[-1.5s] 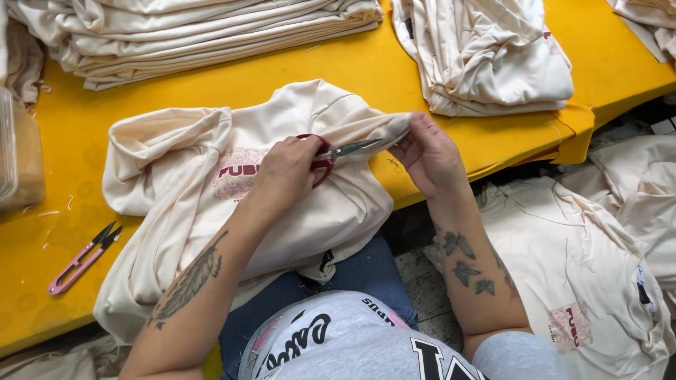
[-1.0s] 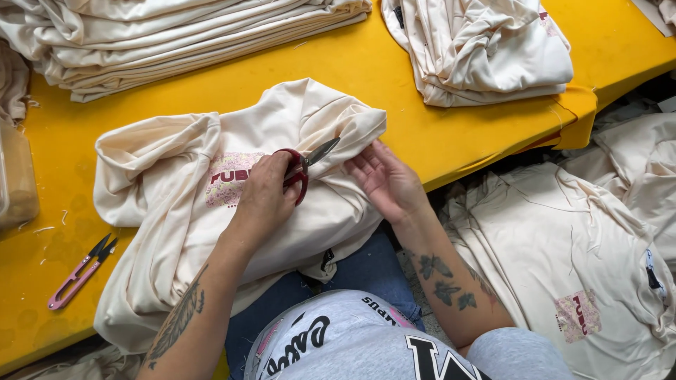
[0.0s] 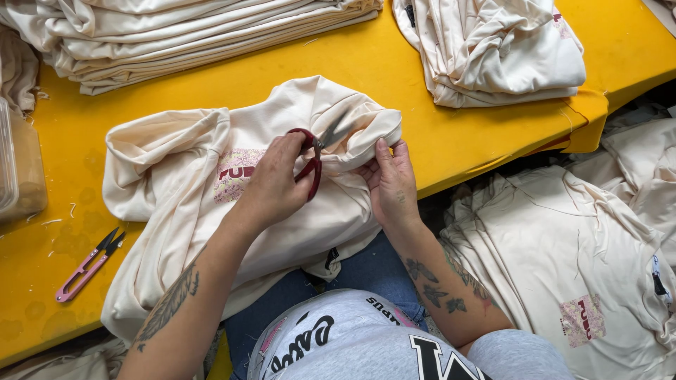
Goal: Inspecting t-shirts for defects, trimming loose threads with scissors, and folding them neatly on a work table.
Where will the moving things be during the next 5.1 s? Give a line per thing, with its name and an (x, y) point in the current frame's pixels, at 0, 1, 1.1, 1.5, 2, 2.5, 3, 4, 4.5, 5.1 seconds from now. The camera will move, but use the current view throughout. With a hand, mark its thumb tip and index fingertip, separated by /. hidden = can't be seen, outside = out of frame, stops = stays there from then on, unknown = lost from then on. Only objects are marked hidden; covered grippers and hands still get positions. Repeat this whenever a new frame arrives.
red-handled scissors: (317, 148) (313, 182) (305, 183) (303, 185) (302, 186) (298, 184) (302, 183) stops
left hand: (310, 173)/(315, 146) (302, 206)/(304, 177) (288, 210)/(293, 178) (281, 211)/(287, 184) (279, 211)/(284, 192) (272, 209)/(277, 190) (280, 208)/(286, 182) (277, 207)/(282, 192) (279, 209)/(283, 182) (283, 208)/(287, 179)
right hand: (381, 138)/(380, 133) (351, 161)/(354, 147) (353, 161)/(356, 146) (353, 163)/(357, 147) (352, 166)/(356, 148) (346, 172)/(352, 152) (345, 174)/(348, 158) (355, 161)/(356, 147) (352, 168)/(352, 151) (343, 172)/(344, 155)

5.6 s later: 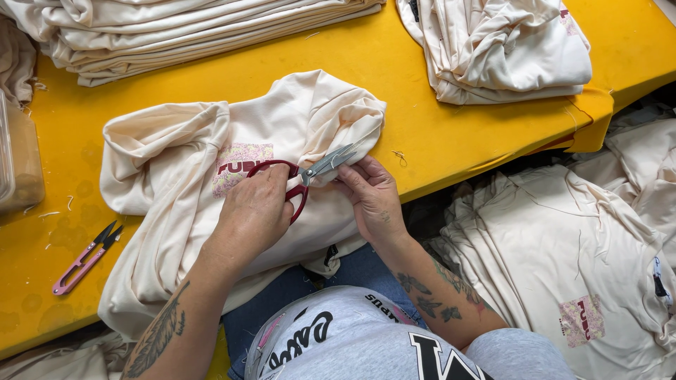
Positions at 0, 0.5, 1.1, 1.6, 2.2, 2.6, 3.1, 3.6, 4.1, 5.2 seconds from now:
cream FUBU t-shirt: (237, 191) (235, 191) (236, 191) (236, 190) (236, 191) (237, 190) (240, 190) (240, 194) (255, 193) (246, 196)
red-handled scissors: (303, 174) (303, 174) (304, 175) (302, 176) (304, 174) (303, 172) (306, 165) (331, 209) (144, 183) (51, 229)
left hand: (281, 204)/(285, 180) (282, 204)/(285, 178) (283, 205)/(286, 184) (279, 203)/(282, 184) (281, 202)/(285, 180) (282, 199)/(284, 181) (305, 185)/(304, 168) (321, 220)/(324, 203) (175, 195)/(157, 182) (63, 249)/(34, 248)
right hand: (342, 166)/(343, 150) (349, 157)/(352, 142) (345, 159)/(349, 144) (345, 160)/(348, 145) (335, 166)/(341, 146) (334, 166)/(341, 144) (337, 156)/(334, 151) (376, 125)/(349, 138) (435, 118)/(411, 124) (212, 98)/(220, 84)

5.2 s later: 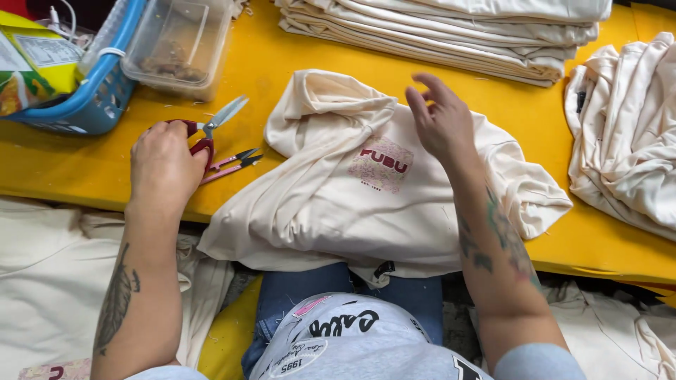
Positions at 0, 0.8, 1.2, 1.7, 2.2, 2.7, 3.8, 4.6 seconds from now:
cream FUBU t-shirt: (375, 188) (383, 195) (398, 193) (398, 196) (401, 192) (401, 194) (403, 192) (409, 193)
red-handled scissors: (206, 131) (213, 134) (213, 134) (213, 134) (218, 130) (213, 130) (252, 117) (345, 165)
left hand: (204, 152)/(187, 139) (312, 113)/(311, 108) (319, 113)/(323, 92) (304, 146)/(307, 136) (216, 162)/(210, 135) (197, 151)/(188, 126) (255, 145)/(248, 121) (314, 182)/(334, 151)
right hand: (405, 96)/(412, 88) (391, 157)/(407, 138) (369, 169)/(371, 152) (439, 139)/(428, 132) (399, 158)/(397, 151) (397, 164)/(400, 145) (403, 162)/(404, 150) (403, 161)/(409, 151)

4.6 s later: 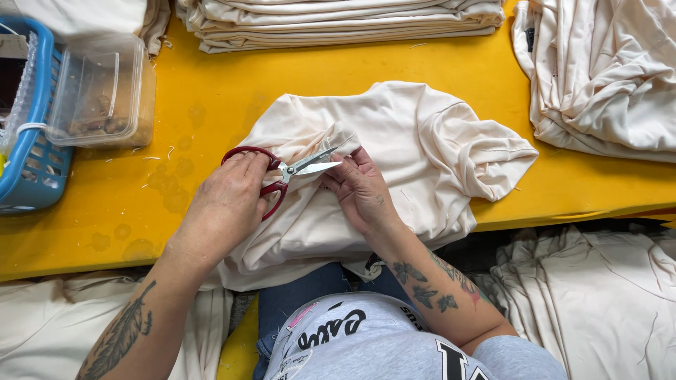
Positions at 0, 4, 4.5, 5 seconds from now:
cream FUBU t-shirt: (354, 185) (330, 181) (329, 182) (336, 178)
red-handled scissors: (283, 173) (135, 171) stops
left hand: (256, 199)/(266, 163) (284, 178)/(278, 165) (286, 176)/(279, 163) (273, 163)/(269, 158)

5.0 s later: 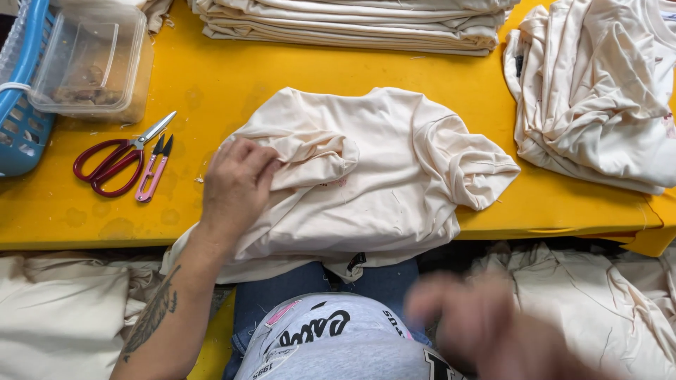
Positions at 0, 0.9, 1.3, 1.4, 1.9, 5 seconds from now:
cream FUBU t-shirt: (338, 185) (323, 215) (325, 212) (326, 207) (318, 212) (309, 214)
left hand: (276, 163)/(273, 158) (303, 178)/(307, 161) (260, 153)/(276, 142) (259, 142)/(269, 126) (235, 123)/(233, 102) unknown
right hand: (424, 245)/(465, 262) (372, 192)/(399, 135) (438, 178)/(446, 161) (447, 173)/(454, 156) (426, 193)/(435, 160) unknown

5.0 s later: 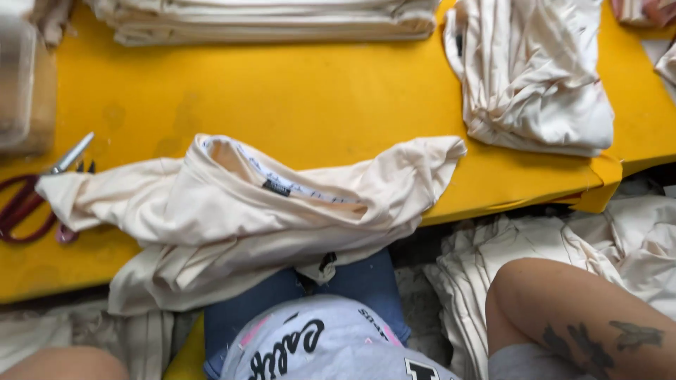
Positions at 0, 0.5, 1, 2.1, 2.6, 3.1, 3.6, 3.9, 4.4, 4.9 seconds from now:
cream FUBU t-shirt: (264, 216) (264, 216) (264, 216) (264, 226) (271, 228) (262, 234) (260, 231) stops
pink thread snips: (72, 216) (72, 216) (72, 216) outside (254, 157) (313, 206) (327, 209) (318, 205) (303, 185) (320, 213)

